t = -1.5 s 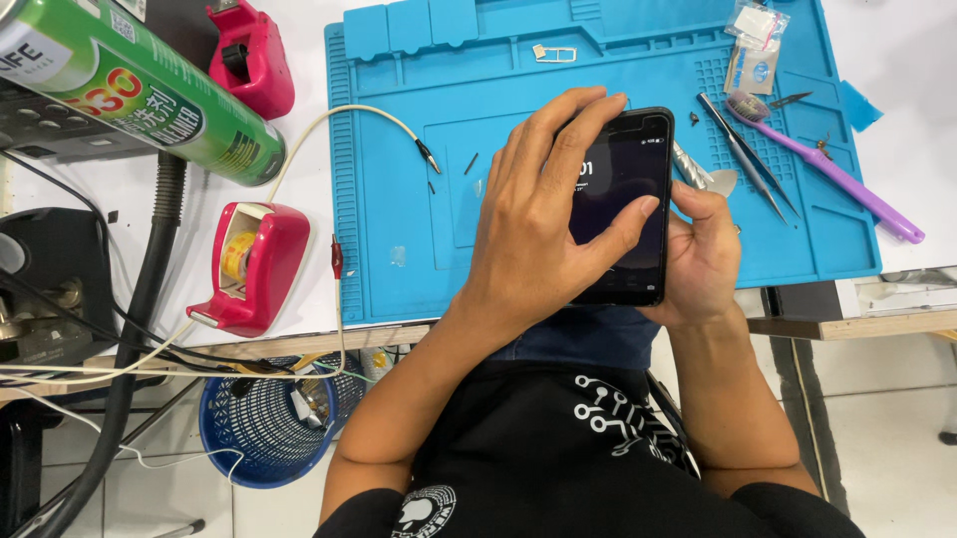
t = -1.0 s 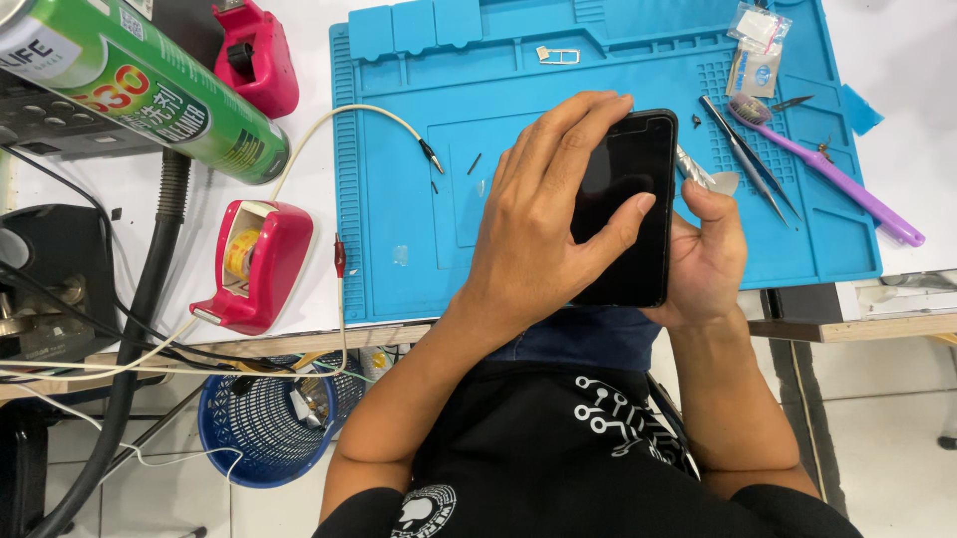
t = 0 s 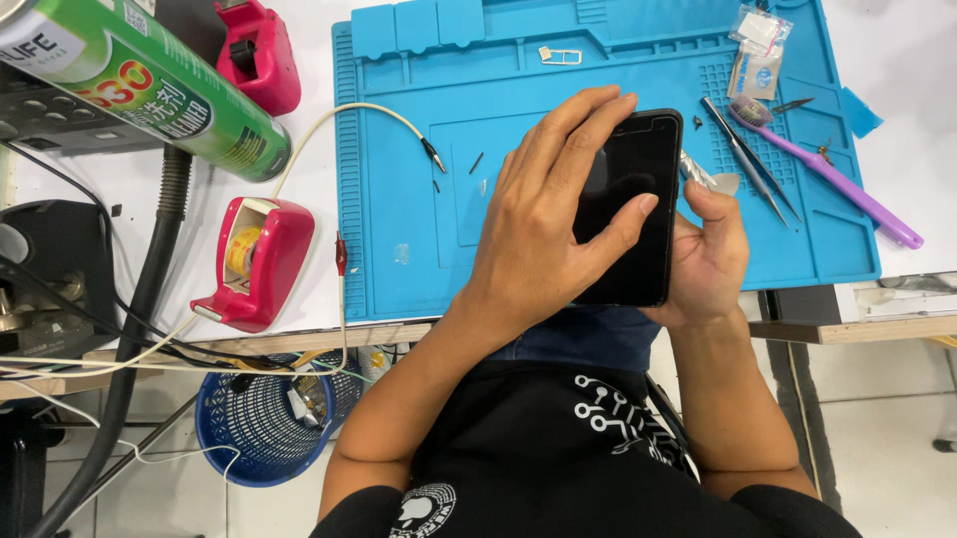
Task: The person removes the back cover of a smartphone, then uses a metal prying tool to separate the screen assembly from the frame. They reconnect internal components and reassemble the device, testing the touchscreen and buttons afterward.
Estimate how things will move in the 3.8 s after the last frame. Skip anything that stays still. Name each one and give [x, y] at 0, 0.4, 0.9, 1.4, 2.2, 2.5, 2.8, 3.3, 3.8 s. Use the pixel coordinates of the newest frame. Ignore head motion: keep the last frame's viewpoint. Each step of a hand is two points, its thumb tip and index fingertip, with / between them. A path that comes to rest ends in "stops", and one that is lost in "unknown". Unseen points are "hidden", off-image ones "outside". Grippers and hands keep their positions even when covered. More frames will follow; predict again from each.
black smartphone: [624, 208] [685, 173] [711, 165] [701, 164] stops
left hand: [646, 206]/[626, 107] [476, 113]/[447, 50] [533, 51]/[523, 50] [533, 40]/[532, 47] [521, 32]/[530, 42] [508, 41]/[528, 53] [511, 56]/[523, 71] [521, 50]/[521, 62] [520, 54]/[529, 54]
right hand: [695, 192]/[593, 169] [781, 168]/[616, 156] [787, 162]/[647, 139] [777, 156]/[636, 139] [772, 156]/[632, 142] [771, 155]/[631, 143] [773, 155]/[633, 142] [778, 154]/[634, 142] [771, 159]/[632, 144]

